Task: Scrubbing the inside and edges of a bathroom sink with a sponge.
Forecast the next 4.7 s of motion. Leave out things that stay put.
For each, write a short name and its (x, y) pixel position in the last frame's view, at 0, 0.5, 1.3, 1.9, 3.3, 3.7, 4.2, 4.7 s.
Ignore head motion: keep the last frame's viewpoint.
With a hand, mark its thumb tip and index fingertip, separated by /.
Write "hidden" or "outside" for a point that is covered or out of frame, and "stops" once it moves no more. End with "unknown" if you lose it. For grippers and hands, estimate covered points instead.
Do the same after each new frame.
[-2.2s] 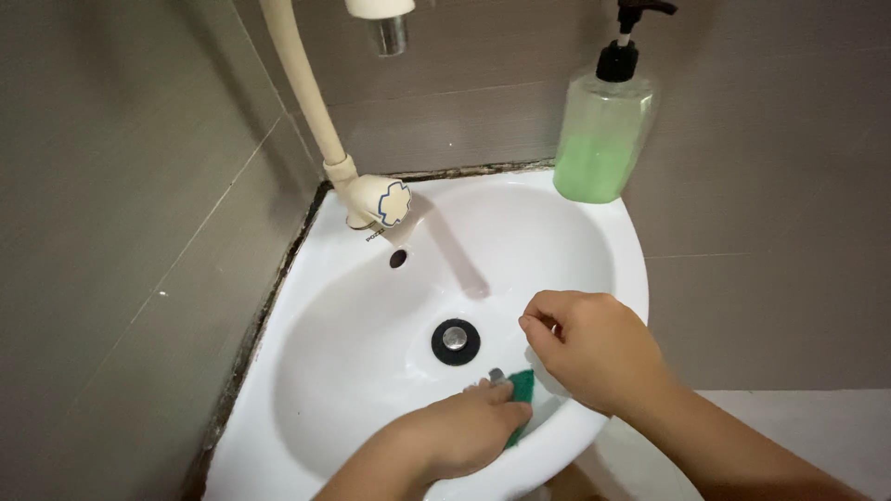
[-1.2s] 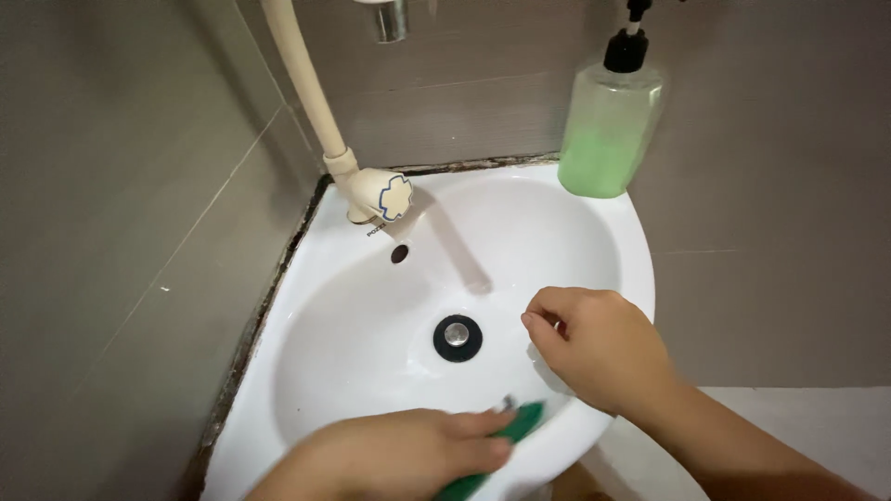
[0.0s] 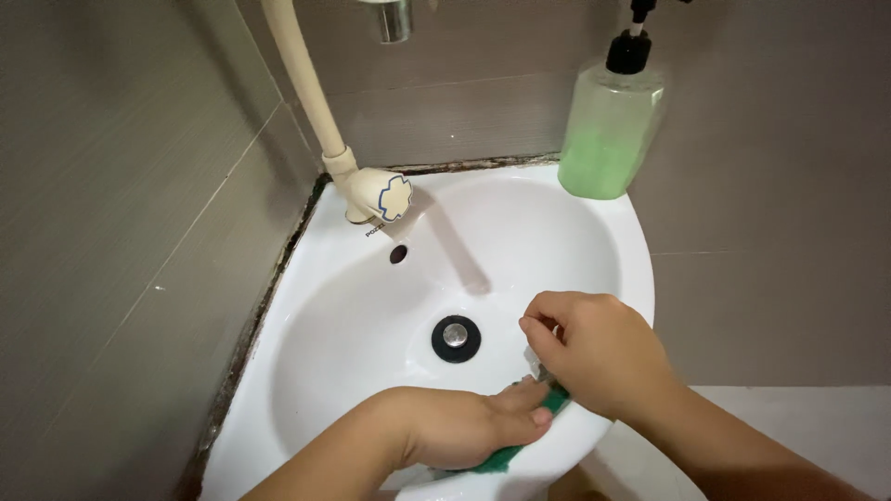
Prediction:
green scouring sponge: (523, 431) (523, 418) (510, 328) (536, 265) (513, 430) (461, 454) (563, 409) (478, 450)
left hand: (548, 420)/(543, 386) (551, 385)/(562, 368) (517, 340)/(518, 302) (581, 337)/(595, 311) (517, 421)/(540, 407) (425, 456)/(469, 448) (557, 444)/(545, 395) (493, 477)/(469, 427)
right hand: (526, 323)/(529, 329) (525, 320)/(527, 322) (539, 301)/(540, 268) (537, 301)/(540, 271) (537, 289)/(552, 249) (536, 290)/(549, 252) stops

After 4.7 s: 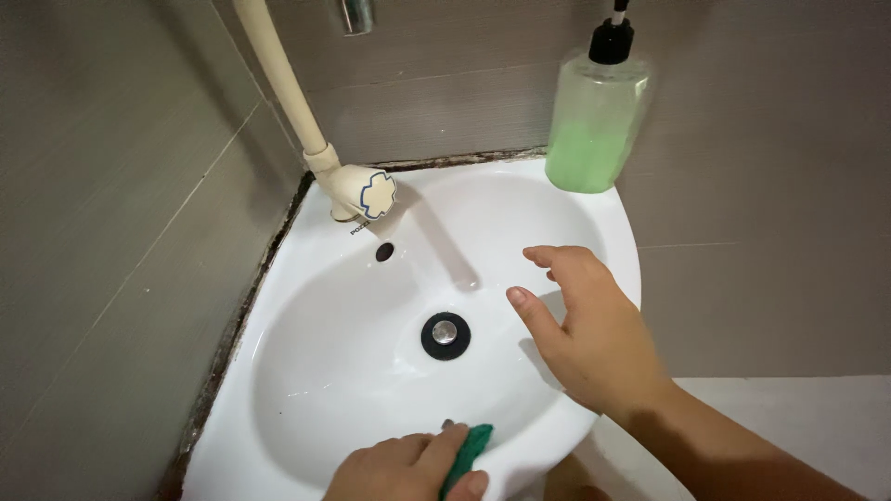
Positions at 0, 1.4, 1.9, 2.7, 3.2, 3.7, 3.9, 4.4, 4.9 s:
green scouring sponge: (468, 451) (578, 258) (557, 270) (413, 462) (466, 445) (438, 452) (389, 434) (461, 449) (511, 431)
left hand: (483, 477)/(460, 427) (620, 269)/(615, 255) (586, 275)/(564, 263) (384, 498)/(403, 486) (445, 473)/(451, 458) (429, 461)/(451, 444) (380, 474)/(408, 465) (436, 473)/(446, 459) (500, 434)/(509, 421)
right hand: (518, 294)/(529, 253) (604, 242)/(613, 208) (562, 267)/(586, 214) (527, 282)/(549, 243) (524, 286)/(546, 247) stops

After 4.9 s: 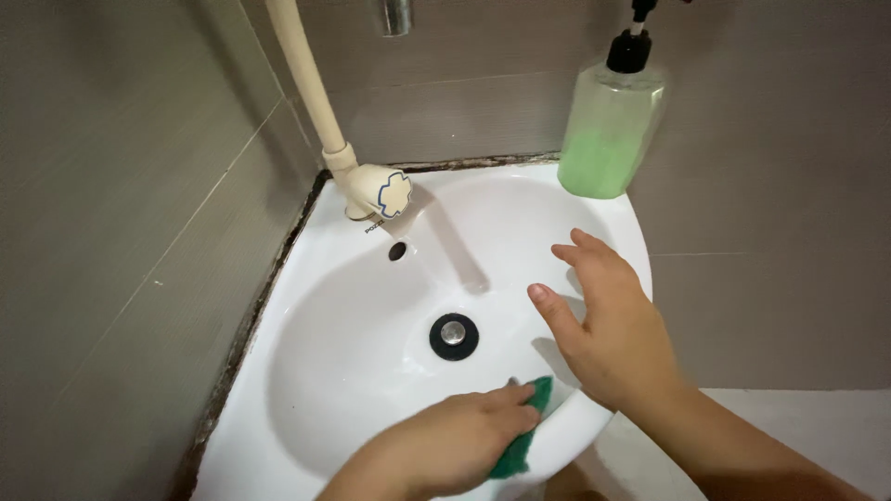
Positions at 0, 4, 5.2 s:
green scouring sponge: (521, 431) (519, 412) (275, 355)
left hand: (510, 433)/(518, 421) (520, 403)/(511, 402) (251, 381)/(223, 333)

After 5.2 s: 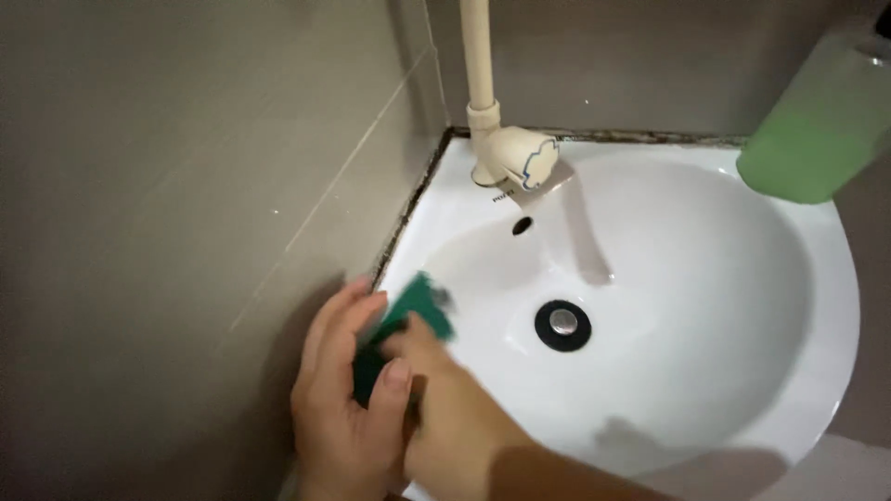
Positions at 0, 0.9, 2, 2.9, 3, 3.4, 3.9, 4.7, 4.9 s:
green scouring sponge: (404, 327) (412, 236) (475, 223) (547, 164) (554, 171) (575, 168) (610, 167) (588, 166) (614, 163)
left hand: (399, 357)/(371, 298) (393, 367)/(361, 309) (417, 357)/(389, 308) (422, 347)/(401, 308) (419, 345)/(401, 311) (434, 349)/(407, 313) stops
right hand: (395, 402)/(388, 338) (416, 291)/(406, 255) (480, 286)/(467, 195) (543, 237)/(527, 177) (553, 239)/(538, 178) (578, 228)/(564, 163) (598, 234)/(599, 152) (588, 225)/(567, 155) (617, 231)/(602, 152)

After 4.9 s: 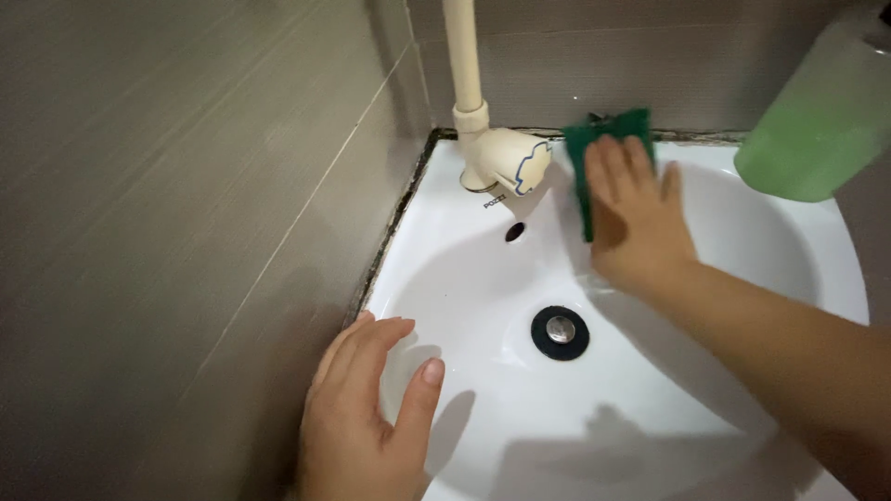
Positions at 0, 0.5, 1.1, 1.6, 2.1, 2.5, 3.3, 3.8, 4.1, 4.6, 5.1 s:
green scouring sponge: (604, 159) (611, 163) (631, 232) (659, 310) (521, 450) (605, 368) (498, 440) (641, 343) (510, 446) (494, 437) (476, 367)
left hand: (431, 365)/(406, 328) (432, 362)/(409, 334) (432, 361)/(410, 341) (437, 358)/(418, 345) (441, 360)/(422, 352) (438, 358)/(423, 352) (443, 363)/(428, 357) (439, 361)/(423, 360) (441, 366)/(425, 359) (439, 368)/(424, 352) (433, 361)/(420, 349)
right hand: (609, 228)/(592, 147) (612, 225)/(604, 138) (632, 304)/(618, 228) (618, 388)/(645, 389) (526, 485)/(541, 482) (565, 430)/(600, 394) (503, 477)/(500, 468) (596, 420)/(613, 373) (513, 457)/(491, 447) (489, 446)/(466, 417) (475, 413)/(458, 335)

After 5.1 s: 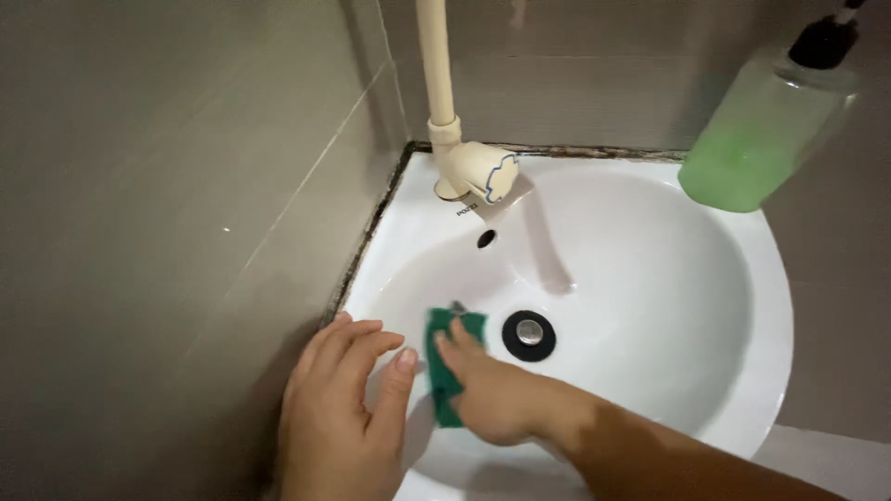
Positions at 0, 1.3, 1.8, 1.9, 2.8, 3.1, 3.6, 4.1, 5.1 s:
green scouring sponge: (451, 362) (440, 445) (477, 467) (526, 434) (589, 378) (543, 420) (444, 427) (483, 410) (492, 392)
left hand: (406, 352)/(395, 342) (396, 353)/(392, 339) (393, 353)/(392, 343) (396, 352)/(392, 345) (417, 355)/(396, 338) (407, 359)/(388, 340) (418, 359)/(394, 341) stops
right hand: (449, 405)/(434, 332) (528, 475)/(477, 466) (558, 477)/(480, 473) (584, 446)/(520, 438) (586, 415)/(617, 385) (605, 429)/(613, 390) (479, 470)/(468, 454) (544, 453)/(541, 446) (518, 457)/(487, 411)

